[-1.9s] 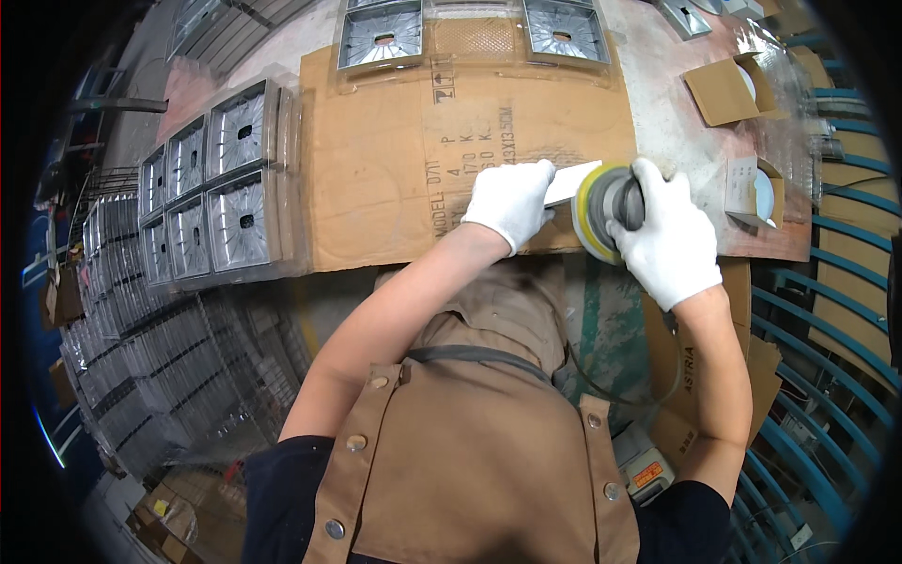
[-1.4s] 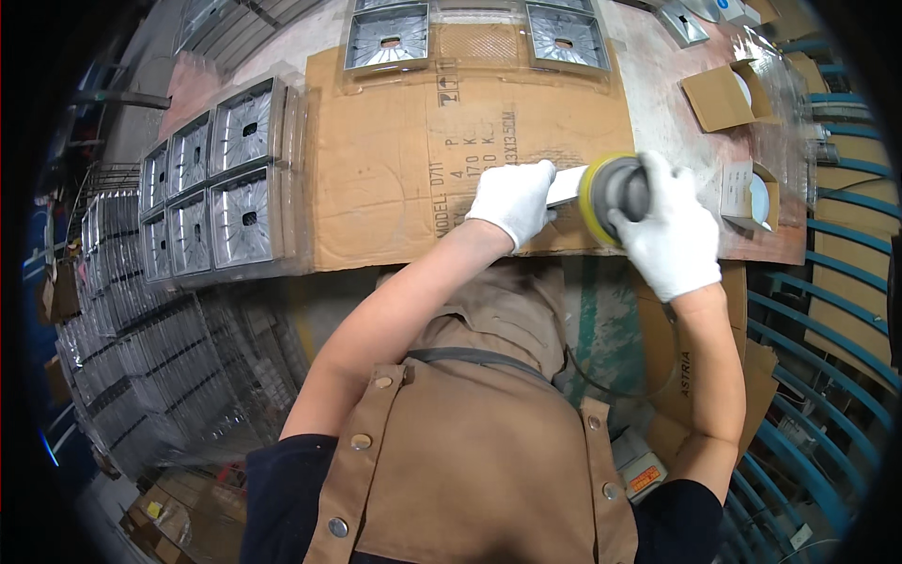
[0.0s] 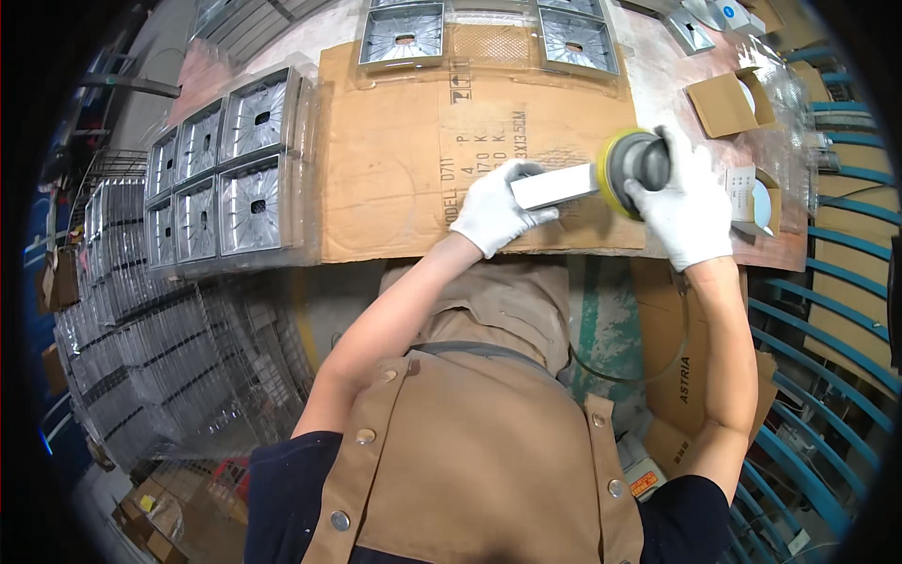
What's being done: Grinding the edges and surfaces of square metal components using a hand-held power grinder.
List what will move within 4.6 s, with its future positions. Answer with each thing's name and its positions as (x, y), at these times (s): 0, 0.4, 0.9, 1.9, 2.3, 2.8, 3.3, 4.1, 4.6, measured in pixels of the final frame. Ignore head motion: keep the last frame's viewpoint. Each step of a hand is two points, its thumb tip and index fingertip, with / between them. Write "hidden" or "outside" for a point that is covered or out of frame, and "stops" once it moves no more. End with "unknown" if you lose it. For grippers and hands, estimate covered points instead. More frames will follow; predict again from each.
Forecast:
gray air sander with yellow pad: (637, 168) (611, 165) (620, 163) (646, 197) (526, 194) (541, 175) (539, 222) (541, 193) (543, 191)
square metal drain pan: (555, 188) (550, 189) (554, 188) (551, 187) (536, 194) (517, 203) (561, 176) hidden hidden
left hand: (554, 215)/(540, 168) (545, 215)/(539, 190) (549, 212)/(541, 186) (530, 216)/(521, 197) (536, 218)/(531, 180) (535, 209)/(528, 189) (532, 204)/(528, 193) (534, 221)/(526, 200) (534, 212)/(534, 197)
right hand: (639, 182)/(660, 127) (614, 175)/(628, 118) (621, 166)/(635, 124) (642, 214)/(683, 154) (541, 216)/(535, 157) (554, 195)/(555, 133) (551, 249)/(544, 192) (558, 215)/(557, 157) (557, 217)/(555, 159)

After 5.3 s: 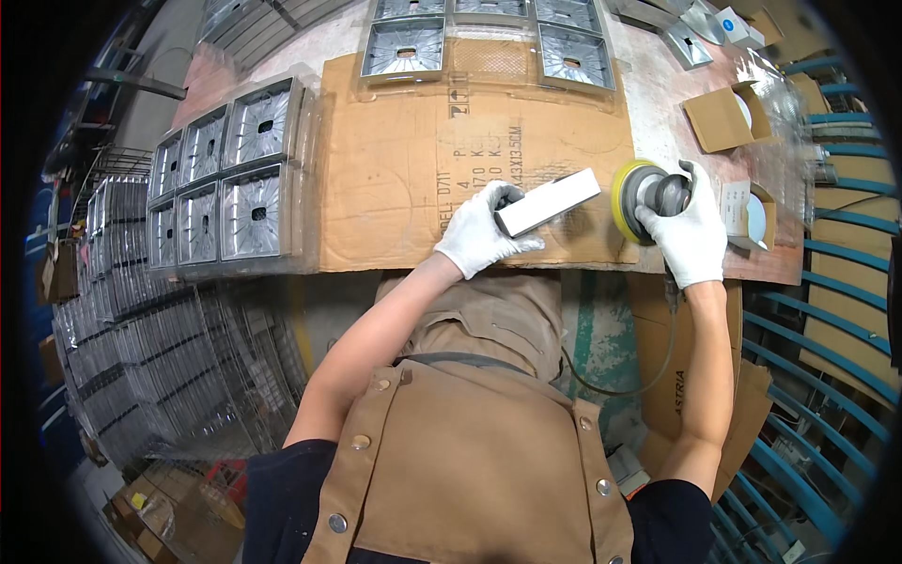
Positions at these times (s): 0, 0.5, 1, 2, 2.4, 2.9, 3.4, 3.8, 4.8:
gray air sander with yellow pad: (651, 199) (555, 207) (548, 181) (599, 174) (554, 186) (600, 178) (658, 225) (634, 234) (610, 209)
square metal drain pan: (548, 204) (512, 215) (518, 215) (538, 202) (516, 209) (521, 206) (555, 194) (561, 189) (562, 189)
left hand: (539, 247)/(516, 201) (531, 232)/(525, 198) (531, 231)/(522, 204) (529, 230)/(528, 200) (531, 222)/(528, 201) (527, 233)/(523, 200) (546, 230)/(535, 155) (550, 211)/(541, 186) (547, 203)/(539, 187)
right hand: (648, 209)/(684, 163) (563, 231)/(573, 167) (563, 205)/(567, 146) (597, 181)/(611, 135) (565, 197)/(573, 144) (588, 188)/(602, 148) (645, 230)/(687, 189) (621, 248)/(646, 191) (612, 233)/(623, 179)

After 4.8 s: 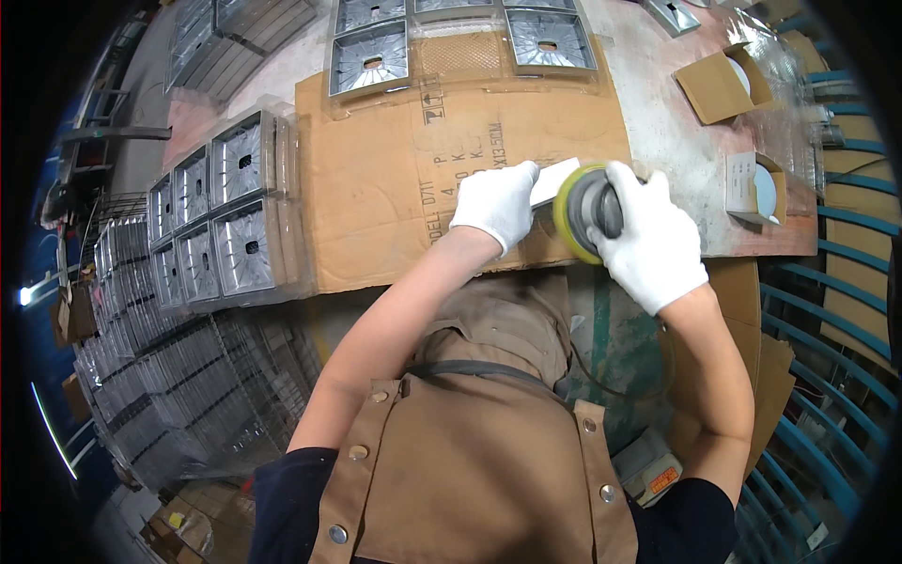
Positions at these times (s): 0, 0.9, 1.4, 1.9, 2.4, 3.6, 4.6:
gray air sander with yellow pad: (591, 211) (631, 252) (510, 222) (624, 194) (609, 173) (598, 171) (598, 171)
square metal drain pan: (550, 183) (526, 205) (488, 209) (534, 203) (525, 202) (467, 196) (458, 46)
left hand: (535, 200)/(525, 184) (499, 227)/(485, 199) (502, 224)/(487, 206) (505, 228)/(490, 204) (506, 231)/(487, 202) (412, 179)/(450, 168) (499, 77)/(493, 74)
right hand: (603, 230)/(610, 169) (629, 270)/(667, 209) (528, 236)/(520, 178) (629, 209)/(649, 152) (608, 188)/(642, 146) (487, 239)/(508, 196) (549, 73)/(557, 76)

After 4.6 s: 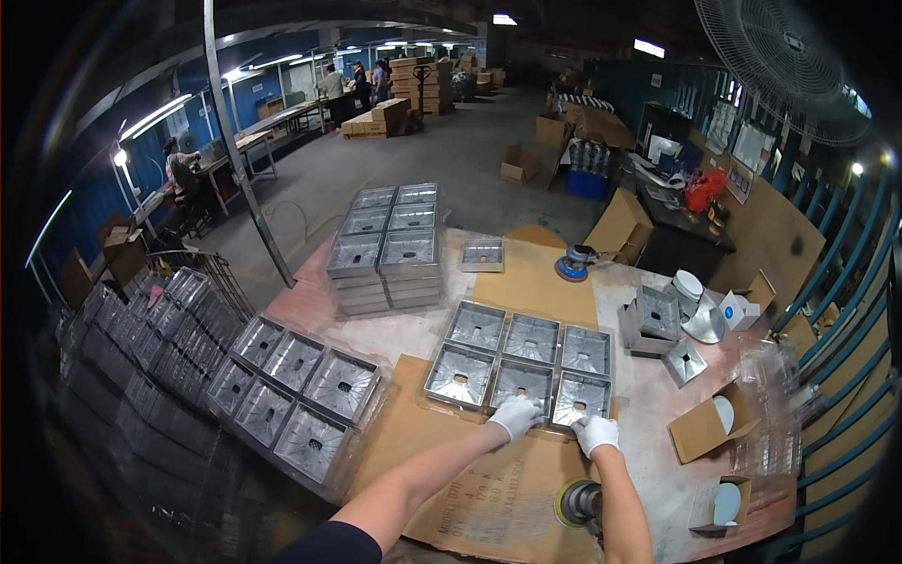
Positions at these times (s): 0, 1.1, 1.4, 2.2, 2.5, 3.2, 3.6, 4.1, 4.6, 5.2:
square metal drain pan: (582, 400) (582, 400) (582, 400) (582, 400) (582, 400) (586, 397) (579, 419) (508, 504) (498, 510) (499, 512)
left hand: (539, 421)/(536, 416) (505, 492)/(506, 475) unknown
right hand: (575, 425)/(580, 427) (562, 405)/(571, 408) (564, 401)/(575, 408) (565, 437)/(573, 423) (566, 430)/(573, 422) (577, 418)/(577, 418) (594, 416)/(594, 410) (530, 493)/(525, 491) (528, 500)/(526, 510) (534, 501)/(532, 514)

